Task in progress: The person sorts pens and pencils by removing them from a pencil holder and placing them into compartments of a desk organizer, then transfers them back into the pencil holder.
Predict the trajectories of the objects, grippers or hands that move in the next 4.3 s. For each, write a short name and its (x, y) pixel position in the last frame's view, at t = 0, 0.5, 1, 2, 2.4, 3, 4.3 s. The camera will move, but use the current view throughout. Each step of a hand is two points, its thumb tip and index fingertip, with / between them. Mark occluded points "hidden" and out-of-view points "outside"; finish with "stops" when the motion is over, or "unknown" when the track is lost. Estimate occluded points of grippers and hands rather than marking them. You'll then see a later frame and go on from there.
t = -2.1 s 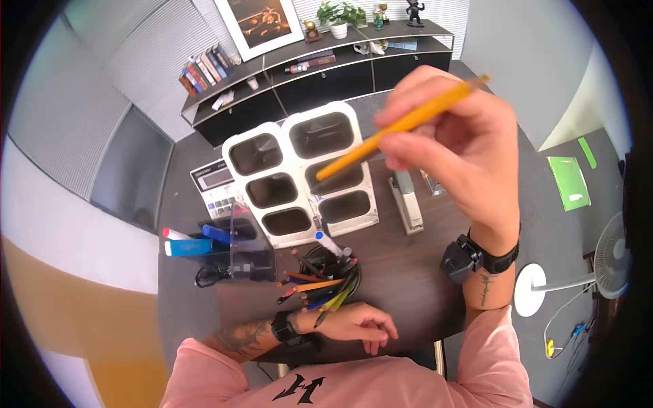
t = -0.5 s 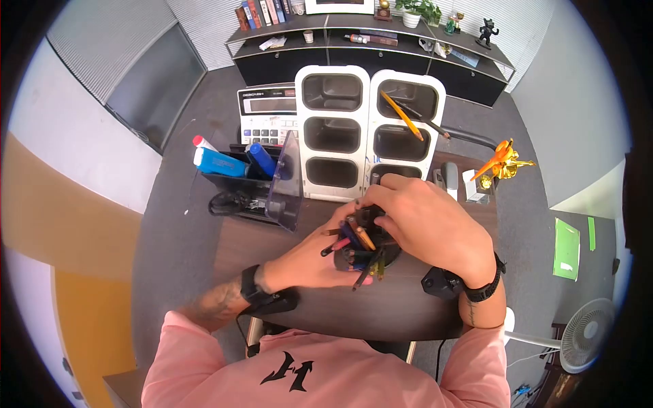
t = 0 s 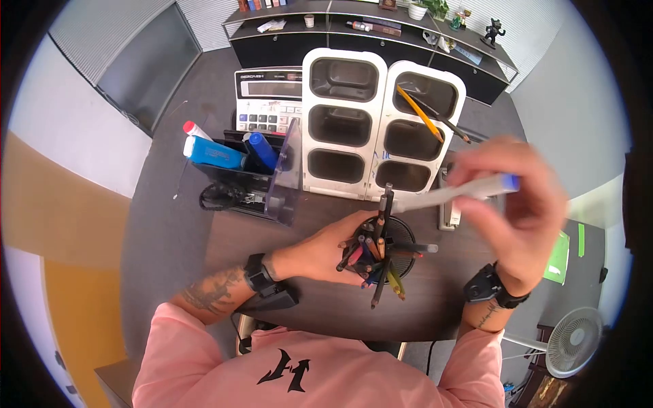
black mesh pencil holder: (382, 250) (381, 250) (378, 249) (375, 252) (374, 255) (357, 255) (373, 257)
white marker with blue end: (456, 193) (462, 107) (418, 115) stops
bunch of black pens: hidden hidden hidden (428, 137) (402, 154) stops
orange and brown pencil pair: hidden hidden hidden (375, 241) (375, 241) hidden (432, 109)
left hand: (362, 282)/(383, 213) (361, 286)/(381, 216) (359, 284)/(373, 212) (354, 292)/(378, 220) (356, 291)/(378, 220) (352, 291)/(379, 225) (355, 283)/(382, 223)
right hand: (451, 202)/(457, 167) (478, 112)/(482, 89) (443, 177)/(443, 137) (465, 150)/(467, 144) (422, 182)/(420, 155) (366, 266)/(361, 247) (472, 127)/(482, 104)

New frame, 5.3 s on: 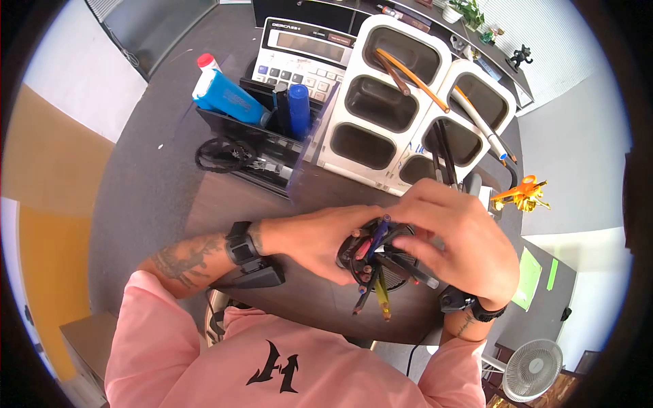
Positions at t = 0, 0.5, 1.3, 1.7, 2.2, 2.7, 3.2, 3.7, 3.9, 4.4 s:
black mesh pencil holder: (375, 255) (381, 252) (382, 253) (369, 260) (356, 269) (361, 266) (374, 262) (374, 262) (374, 262) hidden
blue and gray pencil pair: (383, 233) (437, 245) (361, 115) stops
pink and dark pencil pair: hidden hidden hidden (357, 251) (351, 267) (373, 258) (416, 166) (354, 165) stops
left hand: (353, 281)/(393, 220) (356, 285)/(395, 225) (358, 287)/(395, 223) (342, 282)/(388, 234) (338, 286)/(377, 255) (339, 291)/(388, 249) (342, 293)/(396, 234) (344, 292)/(394, 234) (342, 293)/(393, 232) (343, 288)/(387, 246)
right hand: (400, 247)/(391, 217) (462, 261)/(472, 232) (436, 156)/(442, 138) (383, 248)/(371, 219) (359, 270)/(358, 255) (382, 262)/(370, 246) (428, 177)/(434, 165) (398, 183)/(395, 168) (400, 213)/(397, 196) (352, 288)/(338, 272)

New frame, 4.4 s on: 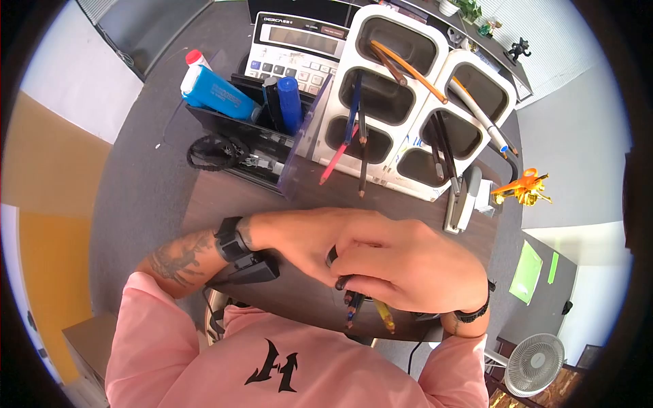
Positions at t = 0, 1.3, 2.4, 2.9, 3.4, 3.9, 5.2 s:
black mesh pencil holder: hidden (373, 261) (374, 261) (364, 265) (373, 261) (373, 260) (377, 248)
teal pencil: hidden (386, 228) (430, 181) stops
translucent green pen: hidden hidden hidden (370, 239) (439, 219) (428, 173) (417, 176)
left hand: (341, 287)/(385, 244) (342, 290)/(389, 223) (341, 288)/(393, 229) (336, 283)/(386, 230) (341, 289)/(392, 228) (341, 290)/(394, 228) (346, 283)/(391, 219)
right hand: (348, 289)/(334, 272) (422, 212)/(424, 189) (440, 205)/(443, 185) (378, 245)/(369, 227) (478, 217)/(484, 201) (438, 186)/(437, 169) (444, 254)/(447, 248)

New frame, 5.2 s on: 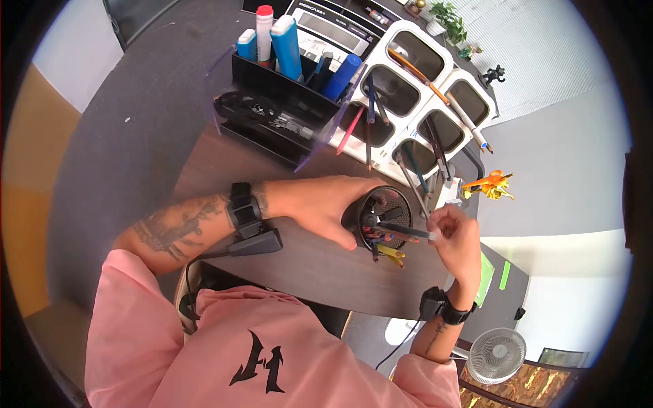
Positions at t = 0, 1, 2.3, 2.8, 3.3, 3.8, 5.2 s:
black mesh pencil holder: (379, 218) (381, 231) (379, 204) (367, 209) (383, 208) stops
blue and yellow pencil pair: hidden hidden (390, 202) (402, 208) (437, 198) (511, 125) (473, 110)
left hand: (350, 250)/(389, 194) (347, 253)/(387, 204) (360, 235)/(388, 170) (365, 236)/(393, 177) (366, 236)/(391, 173) (366, 239)/(392, 175) (363, 243)/(392, 180)
right hand: (428, 231)/(430, 226) (423, 199)/(434, 180) (405, 201)/(404, 183) (397, 213)/(395, 193) (444, 209)/(453, 193) (529, 144)/(535, 135) (495, 209)/(505, 197)

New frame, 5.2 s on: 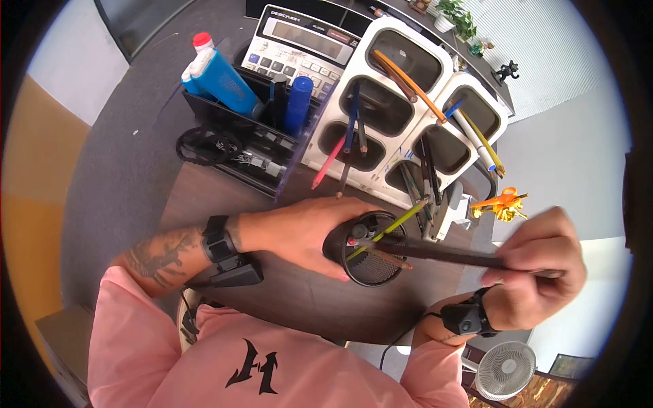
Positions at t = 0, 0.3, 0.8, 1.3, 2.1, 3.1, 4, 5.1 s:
black mesh pencil holder: (367, 248) (368, 247) (368, 248) (364, 261) hidden (371, 245) (372, 237) (364, 241)
pair of dark pencils: (459, 256) (506, 178) (444, 178) stops
lime green pencil: (389, 228) (389, 228) (389, 228) (380, 251) (469, 162) (433, 172) stops
gray pen and brown pencil bunch: (400, 259) (400, 259) (400, 259) (400, 259) (400, 259) (399, 243) (433, 132) (372, 118)
left hand: (345, 280)/(381, 210) (346, 280)/(381, 211) (347, 281)/(381, 214) (337, 288)/(382, 231) unknown
right hand: (490, 273)/(506, 258) (521, 183)/(530, 178) (467, 192)/(473, 166) (417, 241)/(419, 221) (497, 188)/(502, 178) (406, 254)/(417, 214) (450, 154)/(468, 144) (386, 242)/(385, 226)

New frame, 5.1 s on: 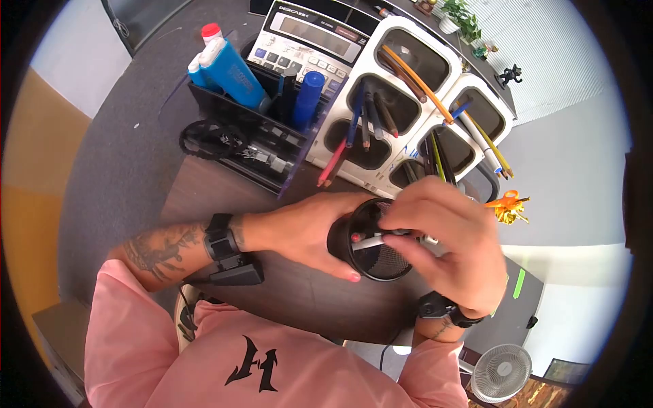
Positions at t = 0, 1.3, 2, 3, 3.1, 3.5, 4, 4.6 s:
pair of black-capped markers: (375, 238) (353, 158) stops
olive pen with red tip: (356, 238) (356, 238) (519, 154) (468, 117) (467, 114) (436, 94) (419, 82) (419, 82)
white marker with black cap: (369, 236) (369, 236) (369, 236) (369, 236) (369, 236) (369, 236) (369, 236) (534, 158)
right hand: (391, 241)/(392, 224) (376, 238)/(374, 210) (550, 202)/(567, 175) (469, 127)/(476, 110) (467, 124)/(473, 108) (462, 114)/(470, 89) (380, 247)/(391, 228) (543, 172)/(554, 156)

